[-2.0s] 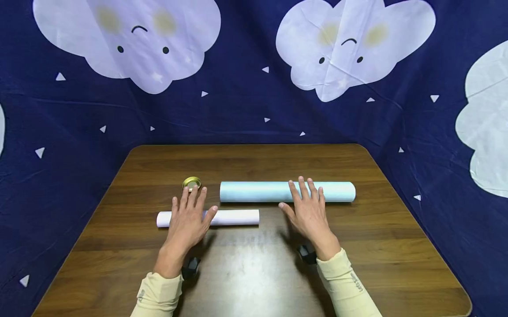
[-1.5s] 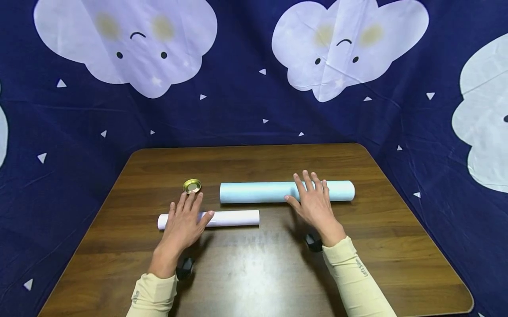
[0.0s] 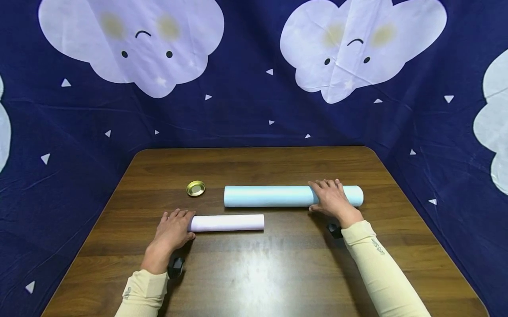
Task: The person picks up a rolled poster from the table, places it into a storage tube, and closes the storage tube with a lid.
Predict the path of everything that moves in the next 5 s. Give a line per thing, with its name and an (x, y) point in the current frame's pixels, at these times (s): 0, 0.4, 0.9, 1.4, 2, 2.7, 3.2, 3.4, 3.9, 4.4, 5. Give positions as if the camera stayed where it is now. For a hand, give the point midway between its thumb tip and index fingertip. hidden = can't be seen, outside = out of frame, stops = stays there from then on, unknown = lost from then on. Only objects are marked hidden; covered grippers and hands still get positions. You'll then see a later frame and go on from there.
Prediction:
white rolled poster: (214, 223) (214, 223) (212, 224) (210, 222) (205, 220) (195, 214) (183, 209) (182, 209) (182, 208) (188, 206) (200, 205)
light blue storage tube: (293, 196) (293, 196) (293, 195) (293, 196) (295, 196) (311, 193) (316, 194) (315, 194) (313, 195) stops
left hand: (193, 226) (193, 226) (190, 227) (187, 227) (183, 224) (173, 218) (163, 215) (162, 215) (162, 213) (166, 211) (178, 209)
right hand: (311, 196) (311, 196) (310, 196) (311, 195) (312, 195) (330, 194) (336, 194) (335, 194) (332, 194) stops

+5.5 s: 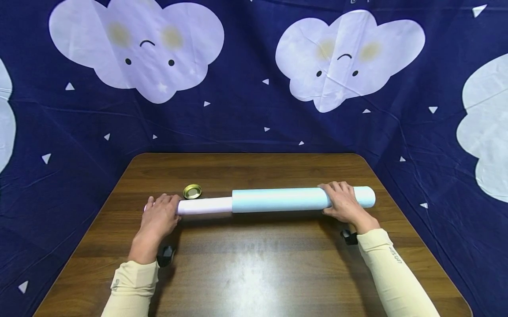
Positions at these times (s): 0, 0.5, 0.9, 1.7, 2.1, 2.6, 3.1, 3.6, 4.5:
white rolled poster: (201, 206) (207, 207) (211, 207) (214, 207) (214, 206) stops
light blue storage tube: (302, 199) (300, 199) (297, 199) (292, 200) (292, 199) (291, 199) (292, 199) (292, 199) (301, 199)
left hand: (178, 211) (185, 210) (190, 211) (201, 209) (206, 209) (210, 208) (216, 207) (219, 206) (202, 204)
right hand: (322, 199) (319, 199) (316, 199) (311, 199) (311, 199) (311, 199) (311, 199) (312, 198) (321, 199)

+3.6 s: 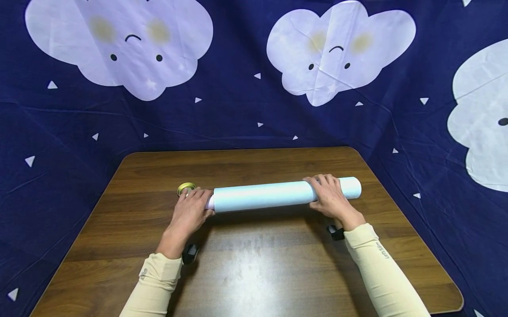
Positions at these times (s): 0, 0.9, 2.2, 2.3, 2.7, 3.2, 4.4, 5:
left hand: (213, 204) (196, 203) (193, 202) (194, 202) (199, 200) (205, 200) (216, 200) (217, 200)

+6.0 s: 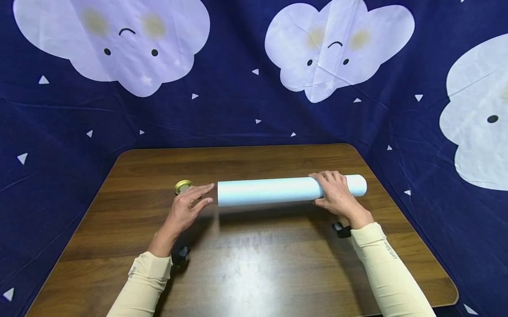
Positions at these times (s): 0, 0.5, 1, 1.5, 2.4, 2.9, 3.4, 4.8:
left hand: (212, 194) (192, 189) (186, 185) stops

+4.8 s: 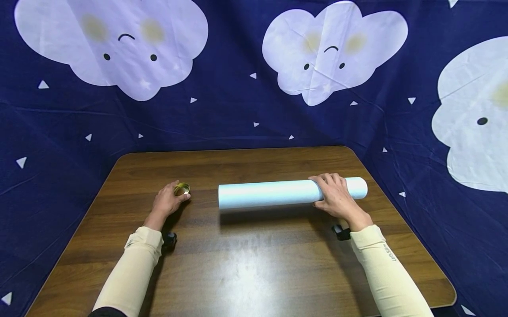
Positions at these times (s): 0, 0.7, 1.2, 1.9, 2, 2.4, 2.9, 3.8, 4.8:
gold metal lid: (182, 189) (181, 187) (183, 187) (186, 190) (186, 191) (188, 193) (196, 195) (208, 196) (213, 196)
left hand: (183, 187) (183, 185) (185, 185) (188, 188) (188, 188) (189, 189) (197, 194) (209, 195) (214, 195)

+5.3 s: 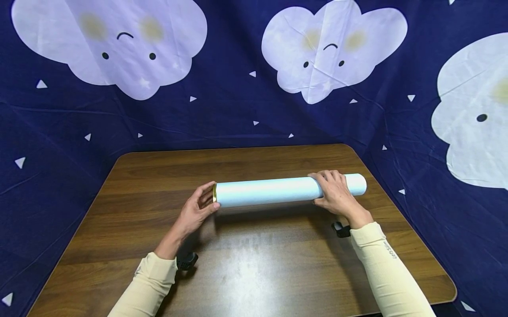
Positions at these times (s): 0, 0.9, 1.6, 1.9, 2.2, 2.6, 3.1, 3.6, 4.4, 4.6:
light blue storage tube: (291, 190) (290, 190) (291, 191) (292, 191) (292, 192) (292, 191) (287, 191) (284, 190) (270, 193) (267, 193)

